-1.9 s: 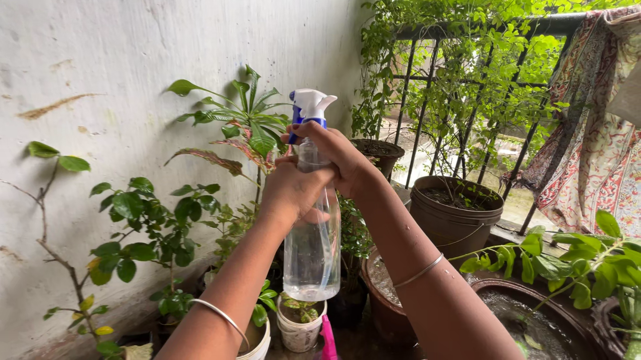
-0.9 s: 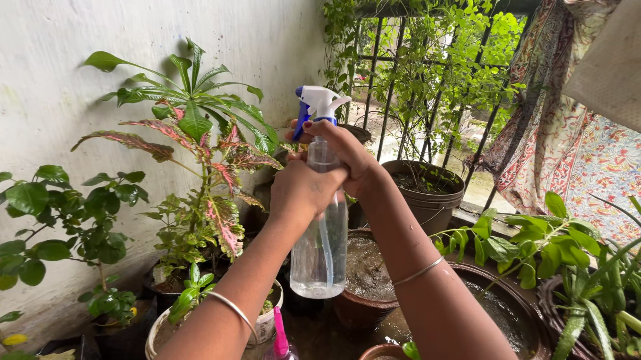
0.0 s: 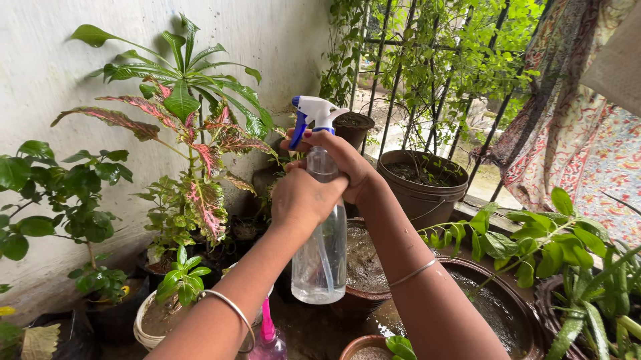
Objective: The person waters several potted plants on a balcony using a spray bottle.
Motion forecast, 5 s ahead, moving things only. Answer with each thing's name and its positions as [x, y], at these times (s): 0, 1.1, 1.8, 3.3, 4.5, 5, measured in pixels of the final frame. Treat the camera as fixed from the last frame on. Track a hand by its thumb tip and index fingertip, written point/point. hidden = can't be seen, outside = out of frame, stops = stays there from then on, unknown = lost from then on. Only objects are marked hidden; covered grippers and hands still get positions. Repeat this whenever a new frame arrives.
clear spray bottle with white and blue trigger head: [320, 210] [290, 208] [269, 206] [221, 223] [144, 210] [136, 195]
left hand: [346, 180]/[321, 190] [314, 170]/[293, 181] [298, 166]/[281, 173] [233, 174]/[238, 191] [161, 165]/[166, 172] [167, 161]/[158, 180]
right hand: [313, 137]/[301, 138] [273, 132]/[267, 138] [252, 123]/[241, 122] [179, 137]/[182, 146] [119, 111]/[128, 111] [109, 102]/[111, 95]

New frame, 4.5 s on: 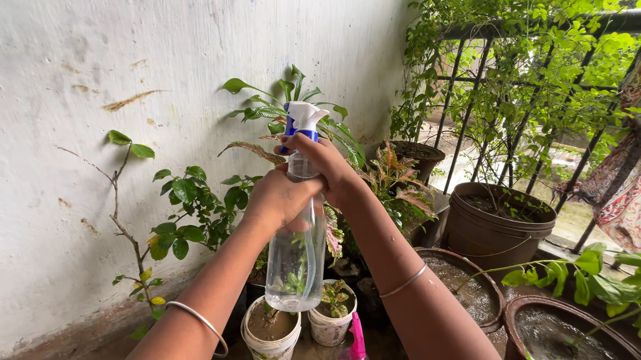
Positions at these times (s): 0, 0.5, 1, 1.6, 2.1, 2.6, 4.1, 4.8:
clear spray bottle with white and blue trigger head: [299, 216] [296, 204] [336, 220] [343, 228] [334, 224] [328, 217] [377, 216] [422, 242]
left hand: [323, 181]/[316, 187] [323, 178]/[308, 194] [361, 182]/[342, 184] [366, 191]/[349, 210] [358, 190]/[337, 206] [355, 190]/[339, 207] [407, 194]/[393, 205] [453, 216]/[427, 234]
right hand: [291, 141]/[286, 141] [289, 135]/[281, 129] [320, 152]/[309, 148] [324, 159]/[315, 160] [318, 156]/[310, 155] [325, 146]/[319, 146] [378, 142]/[371, 140] [417, 168]/[404, 168]

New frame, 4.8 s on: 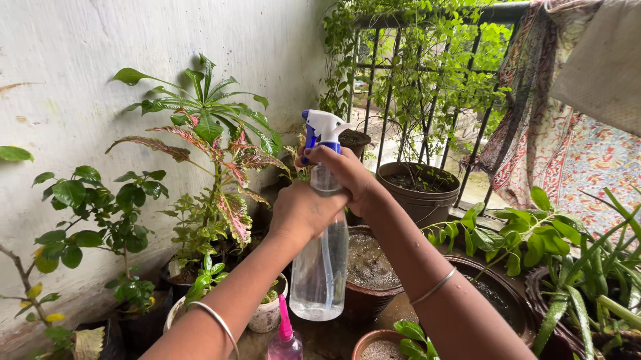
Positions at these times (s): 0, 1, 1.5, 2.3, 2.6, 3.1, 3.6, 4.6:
clear spray bottle with white and blue trigger head: [322, 225] [330, 240] [321, 244] [287, 269] [265, 275] [269, 274] [259, 273] [213, 262]
left hand: [347, 197]/[328, 217] [355, 213]/[326, 212] [344, 217]/[319, 212] [308, 237]/[298, 250] [283, 244]/[278, 251] [294, 245]/[292, 249] [286, 243]/[276, 253] [239, 234]/[236, 242]
right hand: [311, 154]/[302, 155] [316, 175]/[304, 168] [307, 181]/[294, 173] [265, 201]/[260, 195] [240, 205]/[240, 199] [248, 197]/[245, 194] [238, 199]/[237, 199] [198, 187]/[198, 191]

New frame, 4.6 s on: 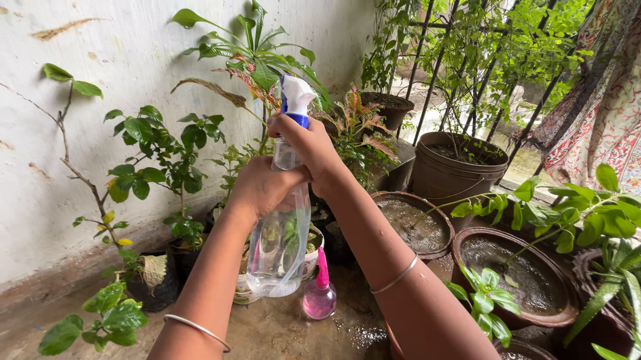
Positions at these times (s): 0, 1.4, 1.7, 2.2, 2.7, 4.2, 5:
clear spray bottle with white and blue trigger head: [283, 196] [285, 207] [307, 212] [337, 196] [323, 198] [297, 212] [343, 227]
left hand: [310, 172]/[302, 182] [308, 176]/[304, 190] [333, 182]/[326, 197] [351, 178]/[353, 167] [320, 169]/[338, 200] [287, 179]/[311, 202] [336, 194]/[361, 218]
right hand: [275, 124]/[271, 130] [269, 132]/[264, 130] [293, 143]/[284, 137] [326, 124]/[318, 120] [320, 125]/[317, 120] [285, 144]/[284, 130] [325, 162]/[317, 154]

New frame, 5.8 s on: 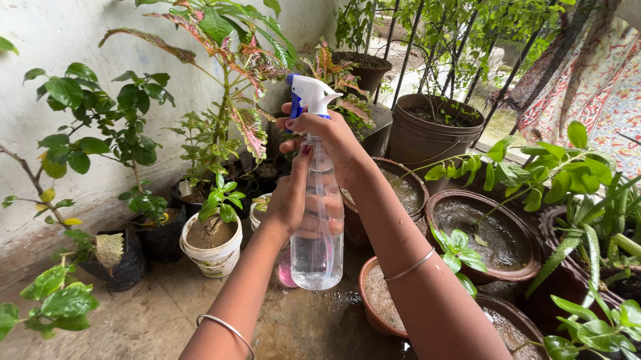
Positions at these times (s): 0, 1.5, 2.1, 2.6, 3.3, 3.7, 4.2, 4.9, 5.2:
clear spray bottle with white and blue trigger head: [317, 192] [280, 164] [262, 169] [287, 170] [312, 184] [326, 191] [341, 196] [315, 192] [303, 192]
left hand: [301, 152]/[330, 171] [264, 112]/[300, 153] [243, 113]/[277, 148] [271, 118]/[306, 157] [300, 134]/[328, 170] [320, 140]/[343, 179] [334, 143]/[357, 184] [307, 142]/[332, 177] [292, 138]/[323, 179]
right hand: [295, 125]/[286, 111] [262, 81]/[258, 68] [247, 83]/[246, 78] [272, 87]/[270, 79] [298, 107]/[293, 98] [318, 114]/[312, 106] [338, 121]/[331, 114] [306, 116]/[300, 104] [292, 113]/[287, 105]

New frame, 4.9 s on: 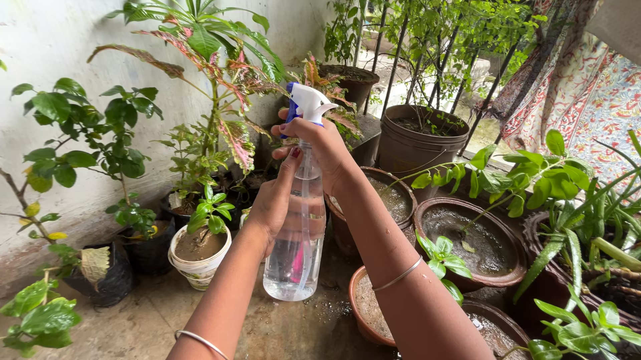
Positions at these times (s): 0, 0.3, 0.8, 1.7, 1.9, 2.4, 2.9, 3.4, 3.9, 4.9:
clear spray bottle with white and blue trigger head: [299, 201] [288, 202] [248, 200] [210, 200] [207, 202] [229, 216] [269, 224] [272, 232] [231, 210] [193, 193]
left hand: [290, 153]/[317, 187] [275, 149]/[308, 188] [234, 154]/[268, 184] [190, 153]/[232, 166] [190, 154]/[236, 181] [209, 167]/[249, 188] [251, 184]/[283, 204] [258, 189]/[288, 214] [214, 169]/[229, 171] [162, 143]/[215, 177]
right hand: [289, 128]/[283, 116] [276, 125]/[271, 117] [236, 129]/[235, 112] [196, 121]/[196, 112] [184, 126]/[189, 110] [219, 140]/[218, 131] [254, 157]/[252, 148] [255, 168]/[252, 159] [210, 140]/[212, 130] [171, 122]/[172, 119]

